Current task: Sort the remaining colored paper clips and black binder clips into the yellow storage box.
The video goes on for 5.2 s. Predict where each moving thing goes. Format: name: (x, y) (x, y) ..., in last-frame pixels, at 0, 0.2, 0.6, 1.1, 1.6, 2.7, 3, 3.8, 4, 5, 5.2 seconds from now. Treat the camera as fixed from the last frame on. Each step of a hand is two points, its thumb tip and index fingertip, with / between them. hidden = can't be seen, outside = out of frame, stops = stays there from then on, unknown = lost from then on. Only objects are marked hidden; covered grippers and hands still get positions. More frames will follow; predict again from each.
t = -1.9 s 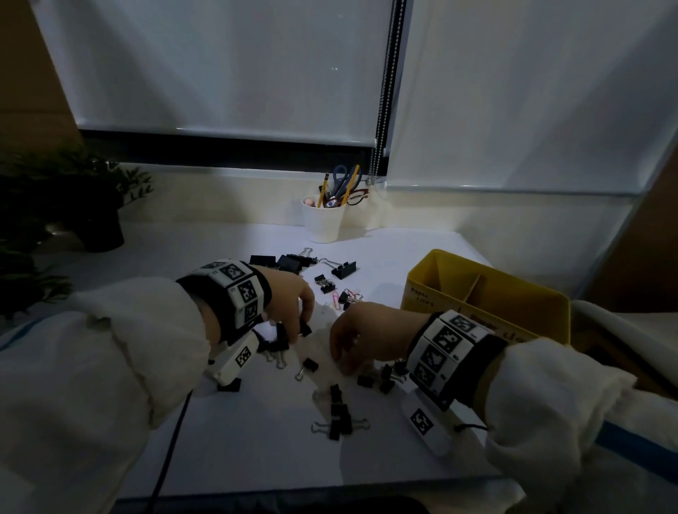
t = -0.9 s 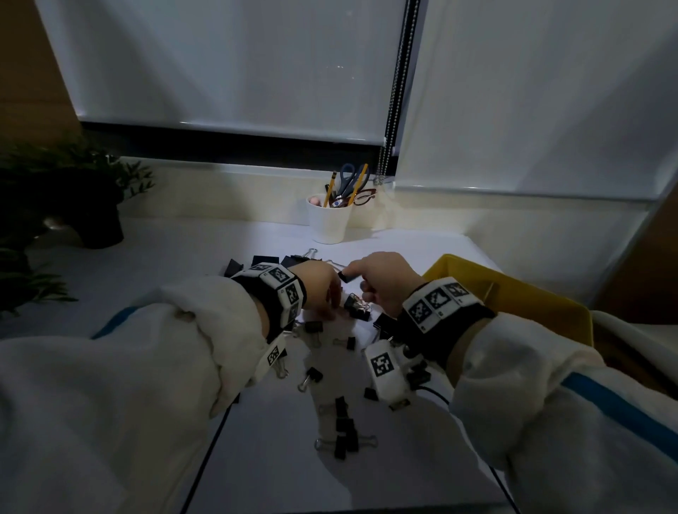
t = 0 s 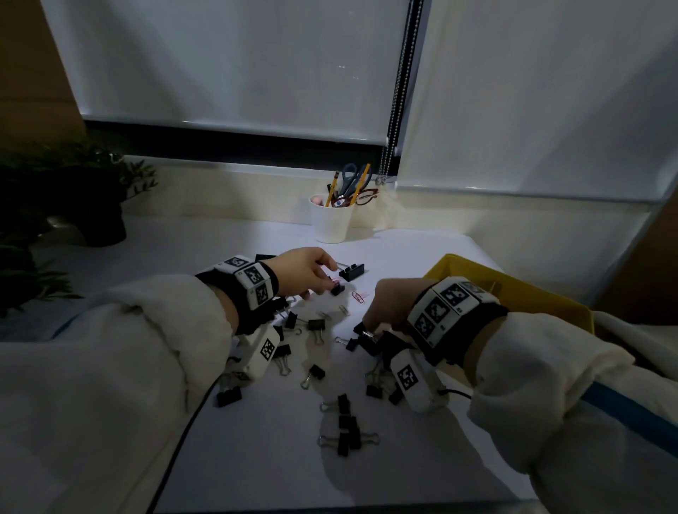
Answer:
colored paper clips: (357, 297) (357, 297) (351, 297) (355, 273) hidden hidden hidden hidden hidden hidden hidden
bunch of small black binder clips: (376, 355) (376, 355) (376, 355) (376, 355) (376, 355) (376, 355) (376, 355) (376, 355) (376, 355) (367, 352) (355, 350)
left hand: (332, 287)/(334, 275) (315, 280)/(331, 282) (331, 317)/(333, 308) (329, 309)/(323, 308) (309, 237)/(307, 248) (336, 308)/(319, 308) (396, 306)/(380, 302) (495, 195)/(485, 267) (469, 248)/(458, 259) (363, 349)/(356, 318) (340, 319)/(336, 295)
right hand: (372, 319)/(386, 314) (372, 294)/(373, 296) (345, 298)/(369, 301) (352, 266)/(359, 266) (344, 279)/(355, 287) (382, 275)/(390, 267) (464, 270)/(456, 272) (503, 229)/(462, 257) (473, 260)/(468, 258) (393, 353)/(393, 350) (403, 349)/(400, 343)

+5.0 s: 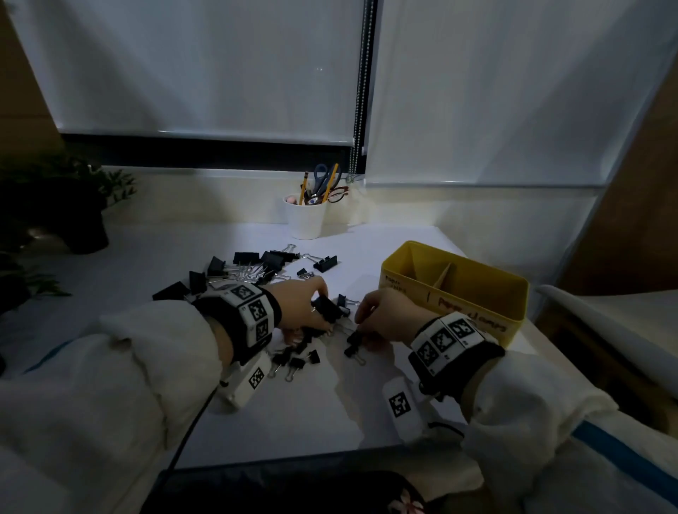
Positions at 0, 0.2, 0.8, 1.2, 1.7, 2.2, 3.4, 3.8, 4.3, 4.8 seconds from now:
bunch of small black binder clips: (323, 318) (317, 319) (273, 327) (250, 330) (262, 327) (264, 321) (484, 249) (482, 274) hidden hidden
left hand: (333, 327)/(326, 301) (312, 303)/(309, 283) (265, 324)/(227, 307) (216, 386)/(225, 320) (270, 360)/(253, 316) (270, 352)/(263, 316) (486, 254)/(477, 255) (493, 233)/(492, 260) (357, 295)/(345, 279) (263, 411)/(258, 351)
right hand: (361, 330)/(359, 326) (370, 326)/(366, 320) (300, 366)/(308, 310) (283, 342)/(288, 330) (268, 338)/(272, 313) (262, 324)/(266, 314) (490, 268)/(475, 254) (500, 268)/(490, 266) (370, 296)/(366, 280) (279, 385)/(292, 354)

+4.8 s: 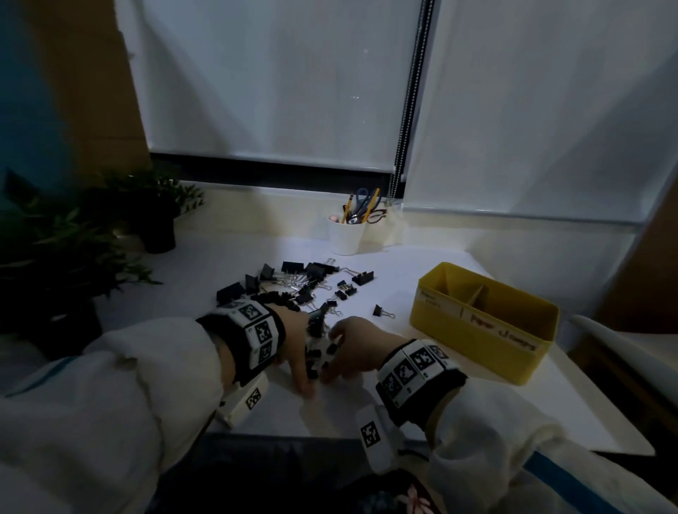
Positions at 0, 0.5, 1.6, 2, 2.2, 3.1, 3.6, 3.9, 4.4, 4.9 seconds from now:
bunch of small black binder clips: (320, 341) (315, 333) (317, 334) (333, 322) (365, 299) (514, 300) hidden hidden hidden hidden
left hand: (312, 396)/(305, 347) (305, 371)/(291, 310) (310, 365)/(315, 330) (328, 332)/(331, 322) (360, 311)/(358, 302) (509, 312)/(519, 310) (371, 324)/(371, 303) (324, 377)/(327, 326) (349, 360)/(343, 340) (327, 333)/(324, 335)
right hand: (324, 378)/(334, 353) (352, 305)/(353, 302) (317, 369)/(321, 331) (325, 345)/(332, 330) (361, 320)/(359, 311) (522, 309)/(520, 298) (391, 321)/(399, 296) (354, 367)/(373, 338) (340, 342)/(341, 335) (338, 323)/(335, 317)

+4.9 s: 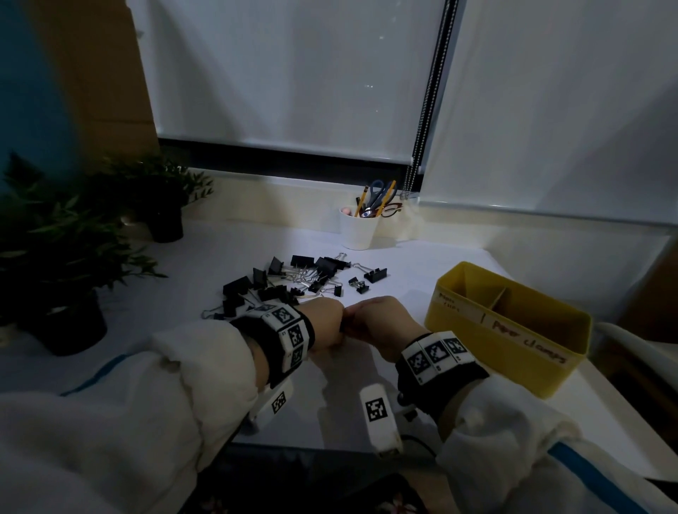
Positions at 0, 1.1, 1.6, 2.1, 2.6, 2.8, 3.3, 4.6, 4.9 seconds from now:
small bunch of black binder clips: hidden (300, 299) (367, 302) (445, 285) (547, 308) hidden hidden hidden hidden
bunch of large black binder clips: (295, 277) (295, 277) (295, 277) (295, 277) (295, 277) (295, 277) (295, 277) (278, 278) (284, 278)
left hand: (337, 333)/(333, 335) (305, 282)/(309, 285) (351, 251)/(391, 278) (449, 247)/(457, 279) (563, 286)/(553, 285) (568, 297)/(564, 303) (417, 297)/(412, 284) (281, 291)/(244, 281) (280, 294)/(256, 279)
right hand: (349, 324)/(345, 317) (341, 313)/(334, 308) (355, 286)/(353, 271) (495, 291)/(486, 291) (526, 345)/(515, 334) (530, 344)/(516, 339) (497, 314)/(496, 308) (288, 308)/(301, 277) (307, 302)/(314, 283)

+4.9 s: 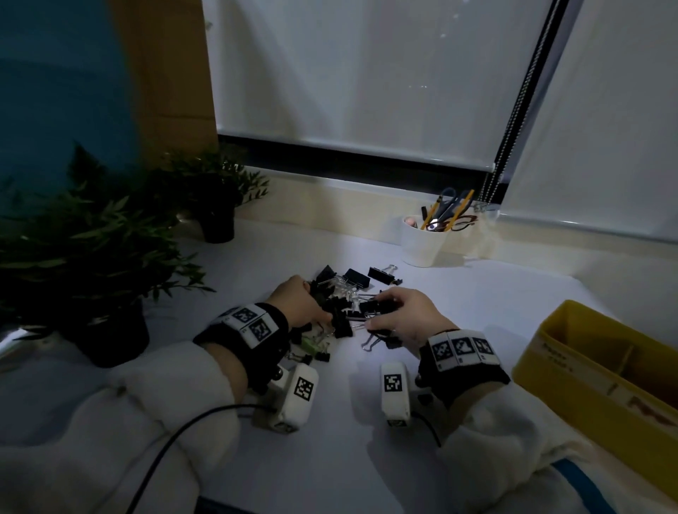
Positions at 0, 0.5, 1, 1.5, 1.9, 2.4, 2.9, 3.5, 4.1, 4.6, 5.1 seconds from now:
bunch of large black binder clips: (341, 300) (351, 293) (358, 288) (330, 278) (337, 268) (354, 267) (322, 269) (326, 272) (302, 258) (292, 259) (300, 263)
few large black binder clips: hidden hidden hidden (375, 300) (374, 284) (366, 282) (358, 279) (349, 282) (349, 282) (327, 286) (354, 289)
left hand: (335, 316)/(308, 295) (335, 283)/(340, 278) (350, 277)/(349, 276) (335, 254)/(342, 264) (338, 244)/(351, 259) (342, 233)/(374, 252) (327, 244)/(339, 253) (325, 236)/(341, 254) (294, 236)/(313, 238) (276, 238)/(295, 239) (285, 242)/(303, 244)
right hand: (364, 330)/(373, 306) (392, 300)/(395, 288) (374, 302)/(382, 272) (366, 329)/(359, 301) (387, 318)/(380, 302) (345, 271)/(348, 254) (375, 312)/(358, 268) (394, 270)/(377, 256) (343, 241)/(335, 232) (330, 305)/(316, 282) (356, 308)/(347, 294)

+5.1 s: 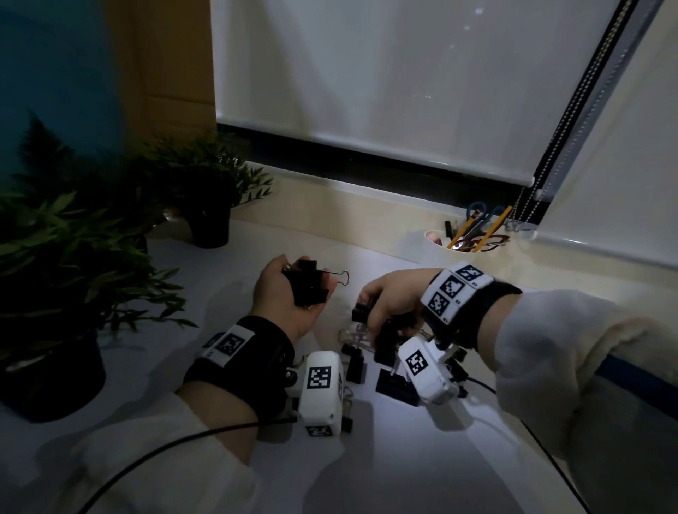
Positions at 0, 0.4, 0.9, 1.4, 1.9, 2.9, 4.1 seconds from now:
bunch of large black binder clips: (306, 283) (320, 288) (348, 288) (406, 256) outside outside hidden
few large black binder clips: (373, 321) (389, 244) hidden hidden hidden hidden hidden
left hand: (290, 256)/(313, 260) (309, 260)/(321, 267) (349, 270)/(372, 257) (406, 227)/(444, 222) outside outside (334, 455)/(334, 315)
right hand: (374, 345)/(362, 324) (379, 274)/(371, 249) (331, 290)/(330, 271) (386, 238)/(376, 223) outside outside (424, 425)/(424, 327)

